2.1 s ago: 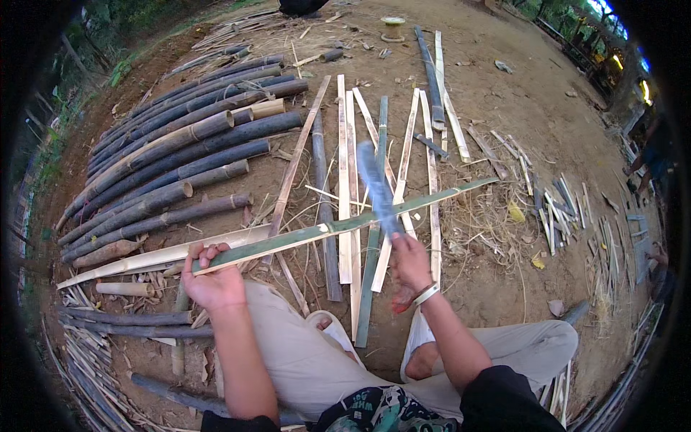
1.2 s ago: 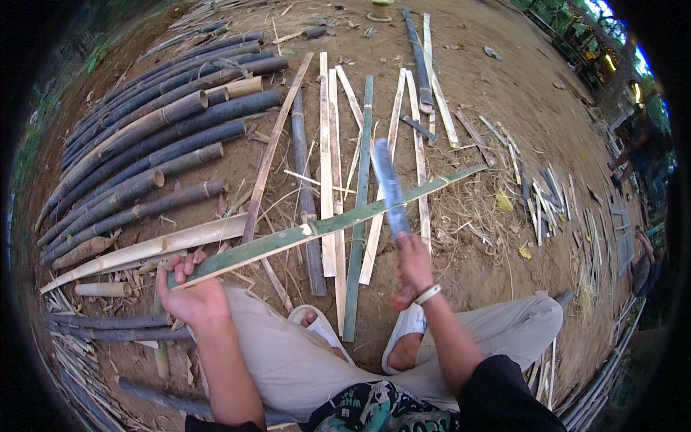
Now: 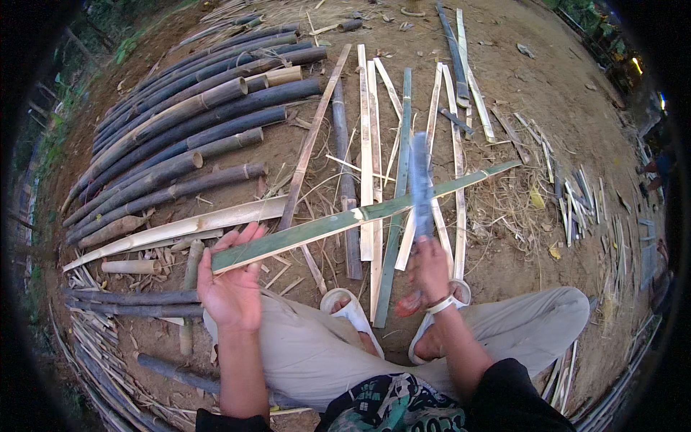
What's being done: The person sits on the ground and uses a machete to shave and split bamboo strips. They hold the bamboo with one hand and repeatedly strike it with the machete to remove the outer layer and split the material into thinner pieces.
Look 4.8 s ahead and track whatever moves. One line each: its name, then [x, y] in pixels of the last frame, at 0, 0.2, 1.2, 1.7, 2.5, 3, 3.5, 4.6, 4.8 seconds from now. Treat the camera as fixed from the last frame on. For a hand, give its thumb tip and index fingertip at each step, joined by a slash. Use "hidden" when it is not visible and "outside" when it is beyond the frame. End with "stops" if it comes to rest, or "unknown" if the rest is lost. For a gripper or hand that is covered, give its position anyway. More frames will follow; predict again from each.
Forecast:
machete with reddish handle: [423, 214] [404, 213] [387, 223] [426, 217] [337, 239] [266, 263] [222, 281] [552, 31] [580, 34]
long green-skinned bamboo strip: [369, 213] [373, 213] [371, 216] [367, 219] [370, 219] [369, 232] [418, 221] [501, 7] [523, 39]
left hand: [205, 249]/[236, 231] [205, 250]/[237, 233] [211, 255]/[241, 241] [208, 260]/[239, 244] [211, 257]/[246, 239] [212, 270]/[253, 255] [202, 279]/[261, 249] unknown
right hand: [421, 237]/[415, 250] [407, 242]/[404, 251] [394, 252]/[394, 263] [425, 235]/[416, 250] [343, 276]/[345, 287] [302, 298]/[307, 311] [261, 342]/[261, 345] [543, 97]/[547, 75] [580, 88]/[578, 73]

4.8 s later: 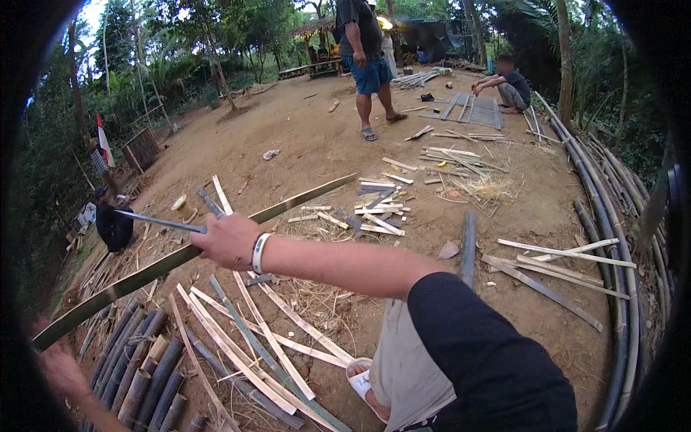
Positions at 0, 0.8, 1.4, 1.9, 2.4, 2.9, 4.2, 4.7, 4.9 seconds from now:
machete with reddish handle: [181, 227] [190, 181] [258, 268] [344, 340] [319, 322] [312, 329] [333, 329] [330, 332] [338, 321]
long green-skinned bamboo strip: [186, 255] [182, 161] [248, 282] [242, 335] [266, 349] [281, 352] [266, 357] [280, 357] [280, 358]
right hand: [209, 253]/[205, 243] [188, 200]/[194, 199] [253, 273]/[252, 281] [353, 351]/[350, 338] [345, 337]/[343, 329] [335, 341]/[334, 334] [355, 336]/[354, 330] [354, 337]/[353, 331] [359, 332]/[358, 327]

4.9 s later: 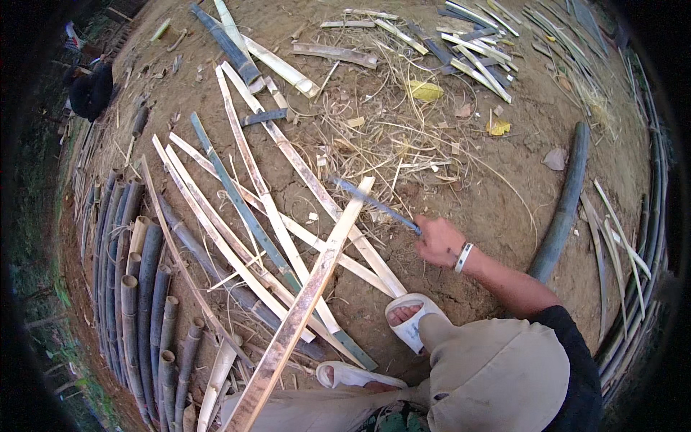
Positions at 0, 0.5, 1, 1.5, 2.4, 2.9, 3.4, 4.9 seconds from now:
machete with reddish handle: [391, 213] [393, 225] [346, 264] [361, 232] [341, 255] [348, 253] [334, 290] [415, 208]
long green-skinned bamboo strip: [299, 313] [296, 315] [288, 313] [303, 313] [307, 322] [314, 329] [314, 329] [307, 321]
right hand: [422, 244]/[421, 232] [432, 246]/[432, 235] [402, 272]/[398, 258] [398, 261]/[400, 247] [391, 286]/[390, 271] [392, 275]/[390, 263] [392, 284]/[391, 272] [442, 235]/[443, 223]

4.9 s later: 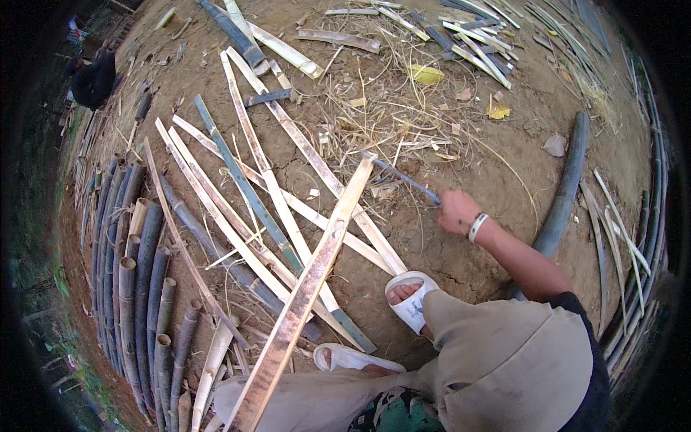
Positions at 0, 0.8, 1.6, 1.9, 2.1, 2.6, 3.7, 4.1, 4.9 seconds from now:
machete with reddish handle: [417, 186] [389, 207] [355, 234] [384, 177] [385, 167] [411, 157] [334, 311] [340, 349] [340, 304]
long green-skinned bamboo strip: [307, 289] [281, 290] [274, 292] [274, 287] [260, 294] [256, 305] [318, 342] [346, 353] [331, 346]
left hand: outside outside outside outside outside outside/[151, 430] outside outside outside
right hand: [443, 213]/[445, 202] [426, 236]/[425, 222] [415, 242]/[411, 227] [427, 195]/[425, 187] [424, 184]/[424, 178] [440, 179]/[440, 173] [400, 324]/[396, 308] [408, 326]/[405, 311] [403, 299]/[401, 281]

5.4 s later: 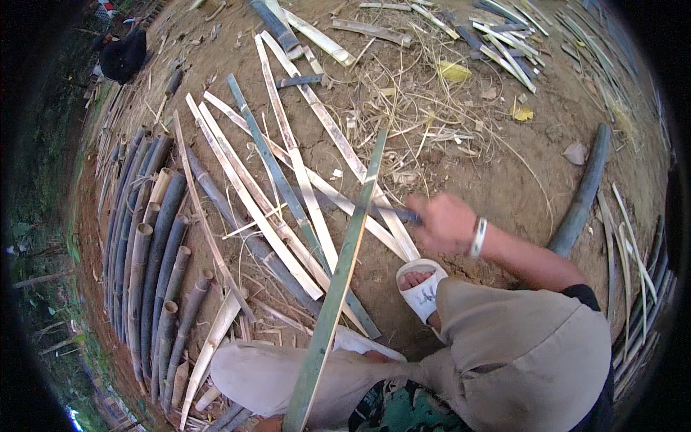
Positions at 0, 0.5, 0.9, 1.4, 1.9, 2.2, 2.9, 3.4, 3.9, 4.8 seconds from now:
machete with reddish handle: [378, 212] [410, 163] [401, 180] [421, 150] [405, 162] [439, 146] [413, 174] [414, 178] [410, 177] [372, 228]
long green-skinned bamboo strip: [342, 274] [339, 251] [329, 247] [330, 242] [316, 236] [305, 227] [298, 239] [295, 240] [292, 242] [296, 250]
left hand: outside outside outside outside outside [167, 425]/[173, 428] [155, 409]/[176, 409] [158, 417]/[176, 407] [149, 396]/[178, 407] outside/[199, 423]
right hand: [422, 230]/[420, 215] [438, 192]/[441, 181] [437, 194]/[440, 186] [447, 178]/[448, 171] [435, 189]/[437, 175] [444, 170]/[452, 173] [420, 183]/[423, 203] [424, 185]/[428, 205] [420, 184]/[424, 205] [402, 228]/[409, 249]

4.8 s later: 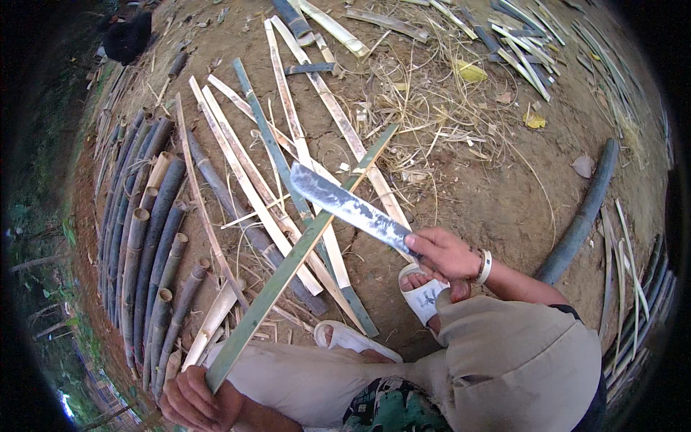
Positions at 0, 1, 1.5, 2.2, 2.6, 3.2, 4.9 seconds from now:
machete with reddish handle: [380, 227] [407, 205] [452, 169] [403, 150] [384, 173] [336, 228] [343, 220]
long green-skinned bamboo strip: [302, 248] [240, 327] [263, 222] [270, 226] [271, 229] [269, 229] [270, 216]
right hand: [412, 229]/[416, 251] [423, 220]/[422, 240] [459, 186]/[453, 208] [413, 165]/[416, 185] [401, 182]/[403, 201] [367, 236]/[379, 248] [352, 233]/[354, 242]

